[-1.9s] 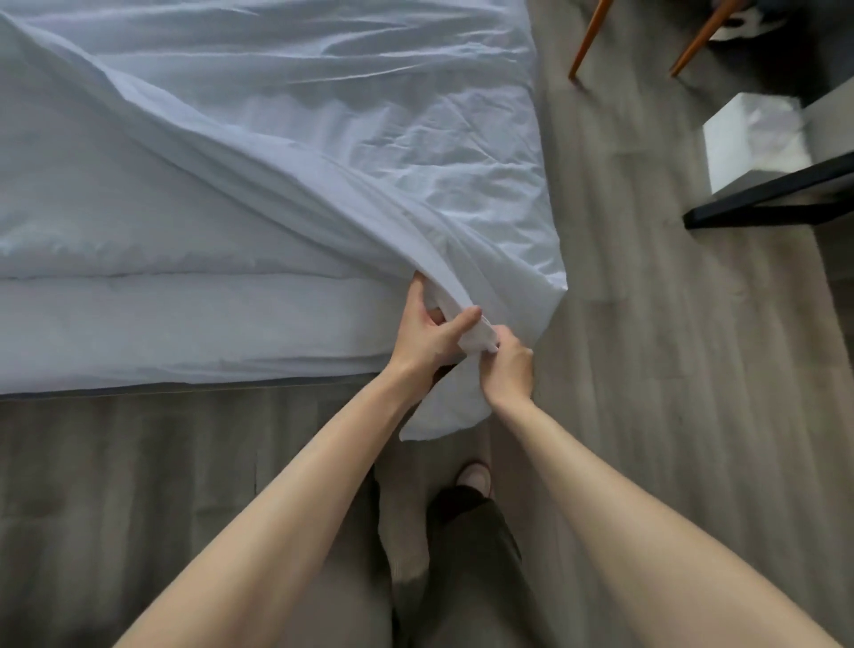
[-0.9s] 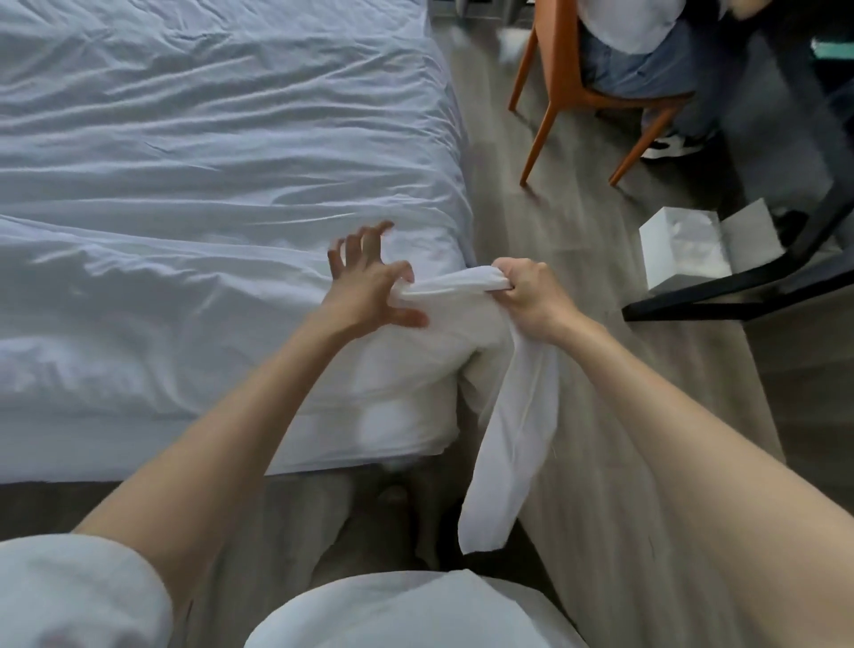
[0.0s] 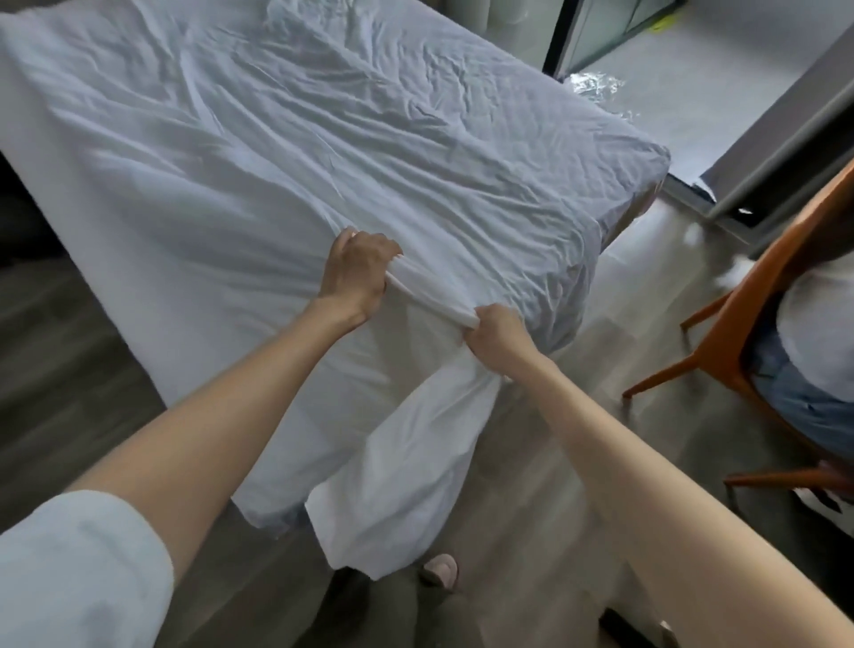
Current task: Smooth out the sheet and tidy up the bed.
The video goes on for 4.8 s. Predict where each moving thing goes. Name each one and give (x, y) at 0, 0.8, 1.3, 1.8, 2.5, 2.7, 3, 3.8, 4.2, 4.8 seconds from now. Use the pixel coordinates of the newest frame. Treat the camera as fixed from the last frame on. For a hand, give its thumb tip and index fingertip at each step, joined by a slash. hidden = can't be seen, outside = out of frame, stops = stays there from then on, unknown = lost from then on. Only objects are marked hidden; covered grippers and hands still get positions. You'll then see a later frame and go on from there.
white duvet: (320, 207) (385, 201) (406, 231) (439, 228) (423, 245) (427, 242) (429, 237) (415, 244) (413, 253) (392, 264)
left hand: (372, 262)/(393, 252) (441, 286)/(426, 264) (431, 363)/(405, 349) (423, 361)/(399, 343) (429, 366)/(406, 345) (427, 367)/(405, 347) (427, 358)/(403, 337) (404, 386)/(370, 409) (372, 404)/(373, 409) (323, 460)/(319, 464)
right hand: (472, 332)/(477, 341) (520, 284)/(515, 267) (473, 295)/(487, 268) (467, 336)/(465, 343) (465, 328)/(469, 319) (451, 316)/(466, 347) (457, 305)/(461, 314) (474, 304)/(487, 302) (468, 309)/(476, 312) (473, 323)/(486, 337)

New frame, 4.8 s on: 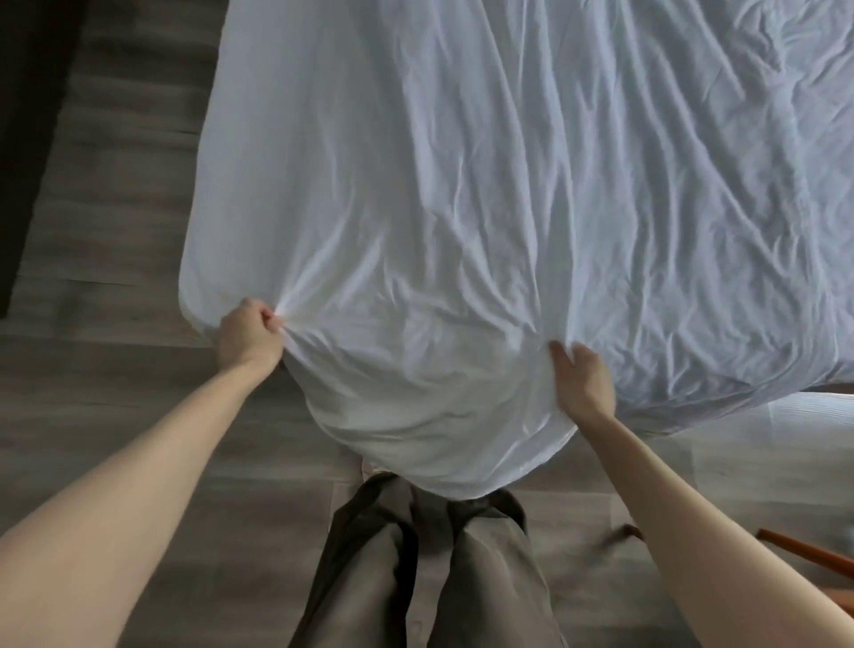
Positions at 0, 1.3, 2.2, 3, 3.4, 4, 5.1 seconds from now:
white duvet: (534, 174) (604, 38) stops
left hand: (269, 316)/(265, 315) (416, 345)/(397, 289) (373, 325)/(371, 243) outside unknown
right hand: (557, 333)/(555, 360) (480, 356)/(497, 297) (538, 344)/(528, 275) outside unknown

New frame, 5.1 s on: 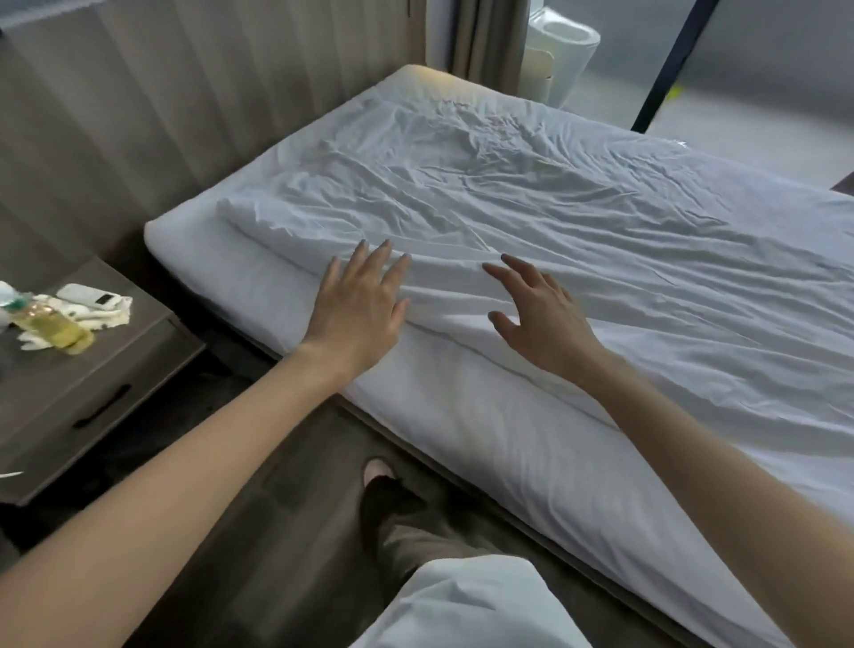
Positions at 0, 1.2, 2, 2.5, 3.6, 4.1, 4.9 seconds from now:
white duvet: (587, 267) (587, 267) (513, 263) (513, 255) stops
left hand: (405, 293)/(403, 243) (438, 199)/(448, 191) (432, 152)/(427, 152) (386, 168)/(391, 164) (401, 203)/(408, 193) (351, 163)/(345, 149) (348, 211)/(345, 193)
right hand: (493, 313)/(488, 260) (477, 228)/(484, 228) (480, 171)/(479, 168) (427, 190)/(432, 179) (420, 197)/(430, 184) (421, 198)/(429, 181) (411, 242)/(423, 229)

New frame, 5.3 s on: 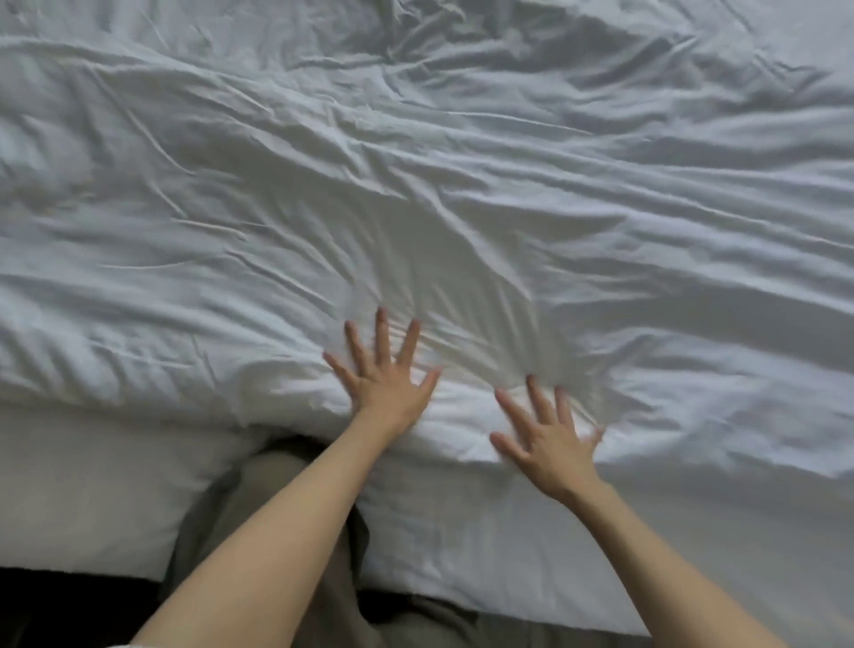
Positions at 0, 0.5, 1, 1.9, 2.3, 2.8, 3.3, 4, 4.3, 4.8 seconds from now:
left hand: (437, 366)/(411, 318) (426, 450)/(412, 399) (497, 430)/(503, 374) (774, 420)/(780, 380) outside (802, 526)/(790, 481) (655, 580)/(651, 481) outside outside outside
right hand: (495, 430)/(499, 391) (560, 459)/(590, 415) (587, 436)/(598, 391) (847, 425)/outside outside outside (811, 586)/(806, 495) (183, 378)/(98, 182) outside outside

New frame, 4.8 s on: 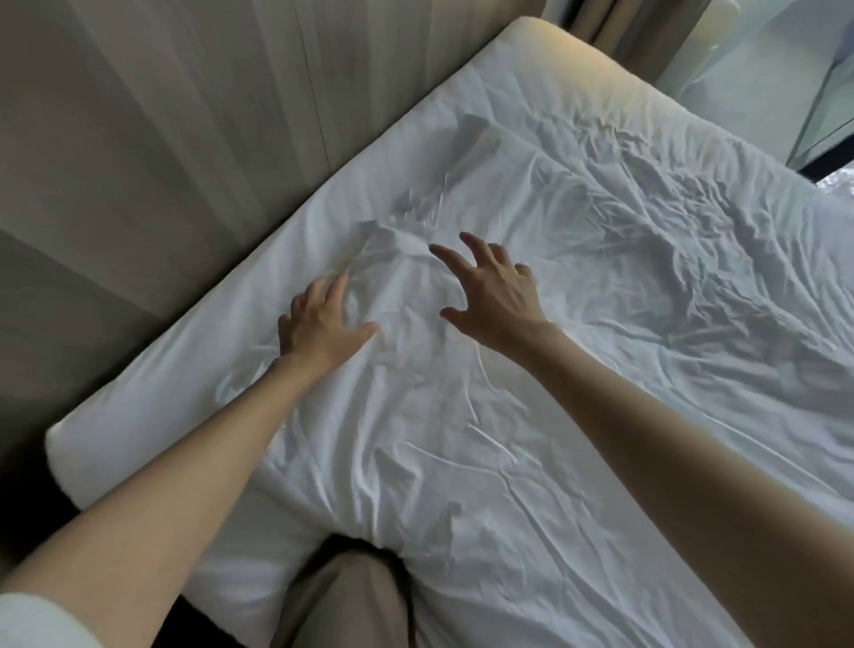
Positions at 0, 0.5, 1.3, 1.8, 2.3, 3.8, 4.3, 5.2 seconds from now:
white duvet: (587, 401) (476, 321) (507, 361) (800, 572) outside outside outside (791, 643)
left hand: (379, 321)/(340, 271) (382, 323)/(341, 270) (407, 339)/(388, 288) (685, 468)/(675, 373) outside (820, 586)/(829, 543) (684, 606)/(638, 506) outside/(545, 612)
right hand: (441, 309)/(436, 238) (413, 293)/(362, 226) (434, 296)/(413, 269) (732, 396)/(694, 350) outside outside outside outside

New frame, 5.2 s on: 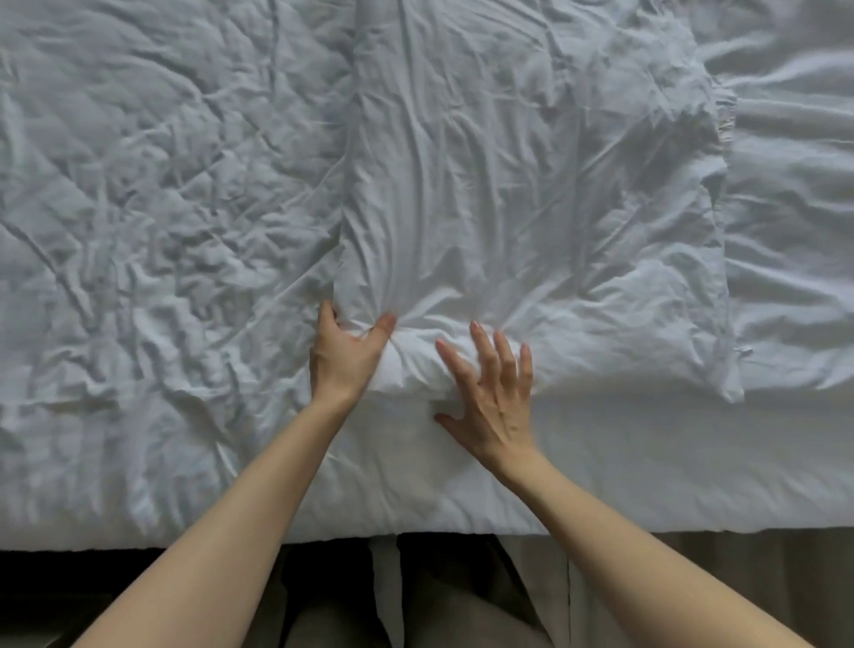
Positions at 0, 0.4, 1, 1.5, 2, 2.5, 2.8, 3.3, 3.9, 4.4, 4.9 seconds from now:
white duvet: (587, 200) (595, 153) (484, 197) (431, 252) (431, 252) (403, 221) (405, 225) (363, 209) (424, 252) stops
left hand: (394, 314)/(349, 307) (358, 236)/(326, 212) outside outside (1, 197)/outside (126, 86)/(67, 111) (131, 100)/(89, 128) (7, 10)/outside (269, 189)/(241, 144) (297, 361)/(279, 307) (293, 503)/(301, 431)
right hand: (443, 418)/(445, 338) (430, 338)/(427, 269) outside (112, 501)/(124, 427) (295, 239)/(321, 147) (372, 137)/(450, 106) (388, 127)/(465, 119) (353, 53)/(395, 17) (314, 196)/(326, 154) (335, 342)/(346, 280) (400, 481)/(405, 407)

